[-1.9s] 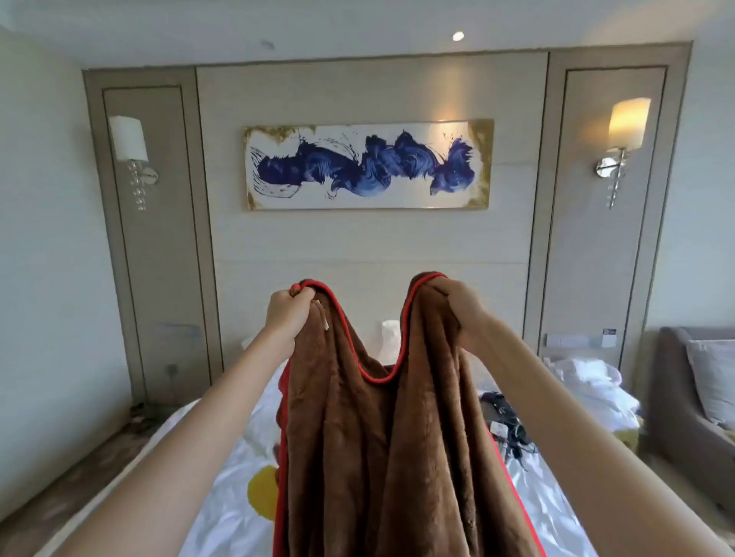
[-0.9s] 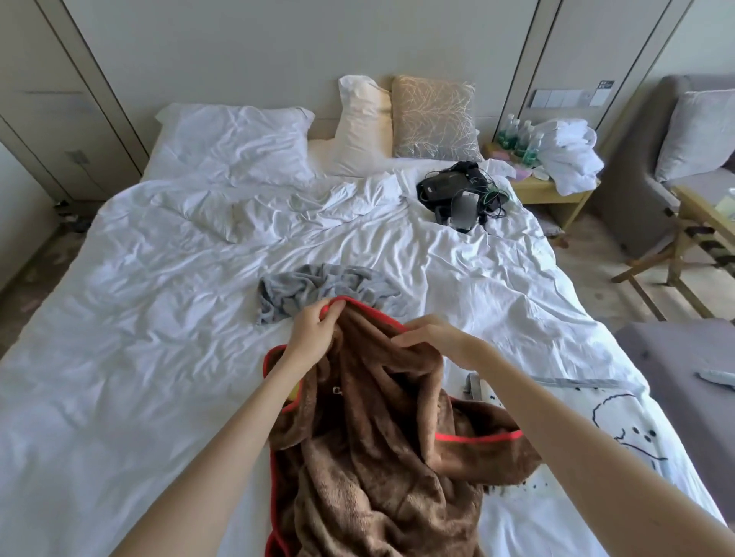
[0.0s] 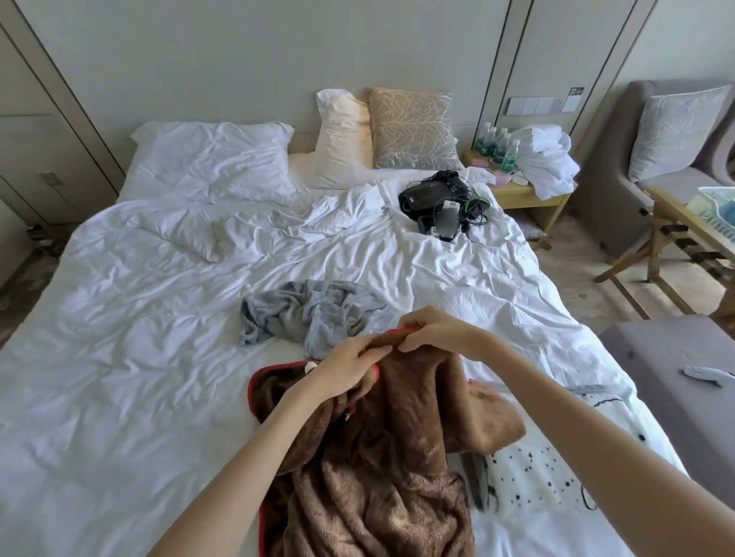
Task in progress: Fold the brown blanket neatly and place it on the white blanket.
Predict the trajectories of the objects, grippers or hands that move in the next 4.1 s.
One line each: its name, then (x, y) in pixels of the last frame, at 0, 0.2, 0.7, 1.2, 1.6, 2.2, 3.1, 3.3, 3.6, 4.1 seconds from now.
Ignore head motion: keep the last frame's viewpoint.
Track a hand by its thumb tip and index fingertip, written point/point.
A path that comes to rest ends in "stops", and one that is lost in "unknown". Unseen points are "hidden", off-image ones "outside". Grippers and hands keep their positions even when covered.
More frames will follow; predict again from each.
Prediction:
brown blanket with red trim: (373, 459) (368, 446) (344, 410) (348, 428) (345, 434) (342, 444) (336, 367) (348, 323) (357, 361) (356, 402)
left hand: (387, 346)/(401, 338) (331, 302)/(341, 301) (241, 253)/(248, 254) (314, 297)/(310, 294) (349, 291)/(342, 280) (350, 305)/(337, 285) (155, 191)/(140, 182) (119, 135)/(110, 114) (146, 194)/(155, 179) (149, 251)/(164, 240)
right hand: (402, 348)/(405, 348) (426, 388)/(430, 377) (460, 385)/(476, 382) (413, 306)/(425, 287) (377, 304)/(365, 295) (352, 300)/(373, 300) (370, 290)/(370, 272) (382, 209)/(402, 188) (404, 293)/(430, 280) (492, 367)/(481, 366)

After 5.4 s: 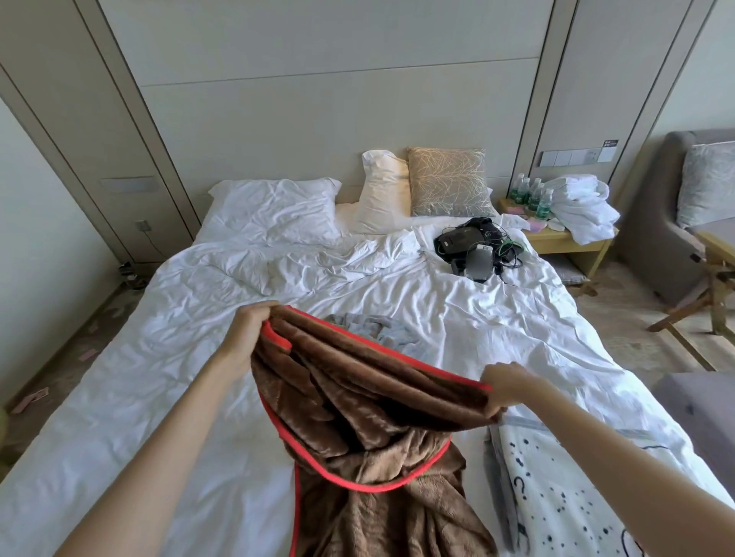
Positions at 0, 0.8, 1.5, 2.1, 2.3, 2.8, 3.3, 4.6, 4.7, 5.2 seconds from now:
brown blanket with red trim: (379, 442) (374, 356) (374, 111) (377, 378) (384, 370) (393, 321) (425, 282) (441, 352) (439, 369) (437, 365)
left hand: (276, 318)/(290, 318) (216, 230)/(230, 206) outside (326, 227)/(334, 210) (345, 214)/(349, 197) (344, 282)/(348, 276) (347, 285)/(342, 299) (392, 239)/(386, 229) (421, 247)/(414, 237) (383, 293)/(405, 279)
right hand: (487, 412)/(488, 403) (502, 197)/(489, 201) outside (402, 290)/(398, 266) (349, 244)/(375, 245) (367, 149)/(363, 162) (493, 27)/(480, 41) (525, 232)/(531, 226) (464, 254)/(470, 233) (439, 235)/(448, 242)

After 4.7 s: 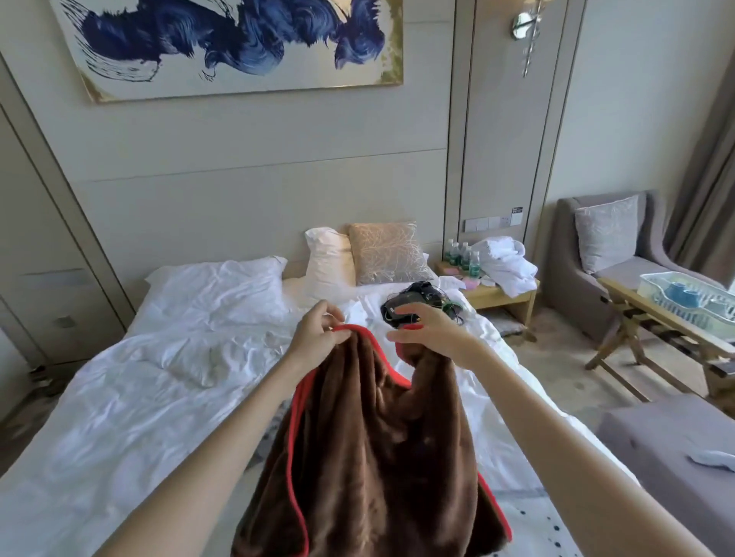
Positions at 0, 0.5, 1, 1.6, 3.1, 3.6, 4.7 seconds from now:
brown blanket with red trim: (377, 459) (374, 455) (356, 454) (358, 440) (353, 451) (362, 455) (367, 490)
left hand: (348, 335)/(341, 325) (317, 383)/(336, 367) (286, 417)/(304, 405) (293, 393)/(287, 407) (265, 426)/(263, 437) (249, 382)/(240, 386) (351, 366)/(356, 373)
right hand: (387, 338)/(392, 316) (362, 322)/(372, 328) (342, 318)/(346, 320) (373, 304)/(374, 305) (347, 328)/(349, 330) (395, 347)/(402, 348) (379, 371)/(366, 367)

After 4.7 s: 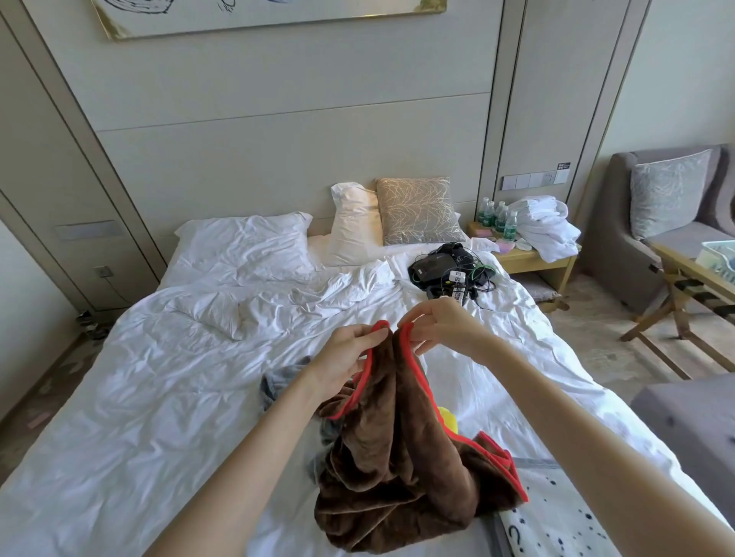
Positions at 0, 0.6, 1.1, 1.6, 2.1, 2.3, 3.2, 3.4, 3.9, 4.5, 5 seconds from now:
brown blanket with red trim: (404, 459) (400, 457) (359, 414) (321, 369) (335, 405) (331, 412) hidden hidden hidden hidden hidden
left hand: (389, 331)/(393, 339) (372, 345)/(376, 334) (264, 263)/(285, 261) (186, 220)/(205, 223) (195, 307)/(203, 300) (178, 315)/(189, 304) unknown
right hand: (419, 338)/(405, 333) (378, 340)/(386, 331) (386, 370)/(386, 363) (433, 318)/(441, 298) (453, 300)/(467, 297) (456, 302)/(476, 313) unknown

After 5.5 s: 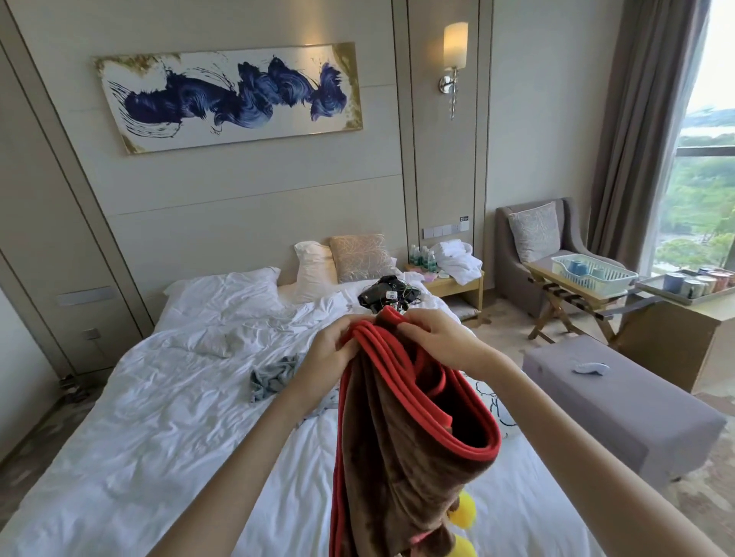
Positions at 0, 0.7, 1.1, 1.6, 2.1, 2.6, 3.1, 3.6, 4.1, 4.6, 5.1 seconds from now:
brown blanket with red trim: (402, 465) (404, 467) (398, 488) (393, 525) (401, 539) (403, 551) outside outside outside outside (303, 419)
left hand: (367, 336)/(376, 319) (358, 362)/(366, 355) (329, 392)/(339, 385) (341, 421)/(352, 414) (347, 437)/(359, 430) (339, 444)/(350, 438) (336, 490)/(348, 484) outside outside (153, 459)/(185, 455) (265, 341)/(272, 348)
right hand: (399, 324)/(401, 337) (445, 376)/(442, 371) (456, 405)/(440, 391) (457, 440)/(454, 450) (465, 467)/(461, 476) (462, 463)/(442, 469) (470, 528)/(456, 497) outside outside (314, 432)/(319, 433) (323, 324)/(327, 328)

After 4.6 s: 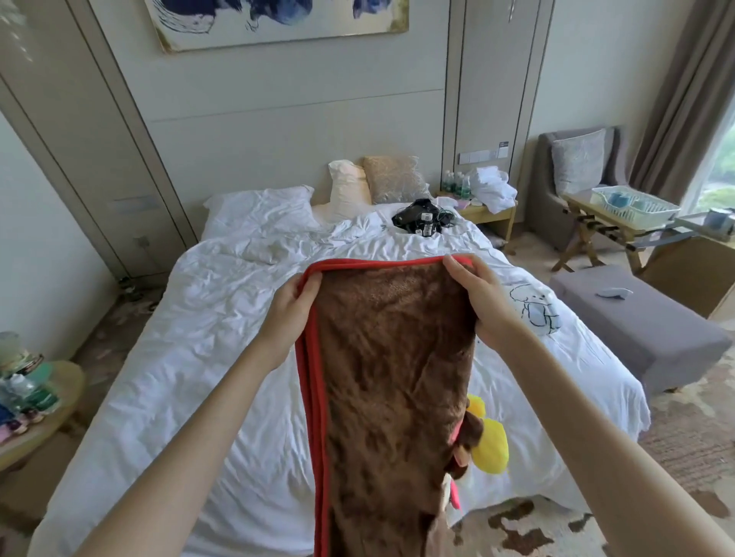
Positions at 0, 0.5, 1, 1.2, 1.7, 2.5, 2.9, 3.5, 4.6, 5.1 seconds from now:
brown blanket with red trim: (388, 419) (371, 299) (365, 320) (365, 327) (367, 336) (373, 366) (375, 382) (376, 386) (379, 394) (380, 399)
left hand: (318, 271)/(332, 276) (333, 235)/(338, 242) (335, 286)/(339, 289) (337, 297)/(339, 301) (337, 323)/(337, 323) (351, 435)/(346, 442) (344, 443)/(335, 447) (356, 469)/(350, 475) (367, 474)/(367, 479) (384, 471)/(391, 475)
right hand: (440, 258)/(439, 263) (385, 223)/(388, 228) (371, 277)/(376, 281) (370, 284)/(377, 288) (379, 305)/(385, 295) (402, 437)/(409, 429) (404, 451)/(424, 437) (422, 477)/(431, 464) (438, 487)/(428, 470) (422, 468)/(413, 460)

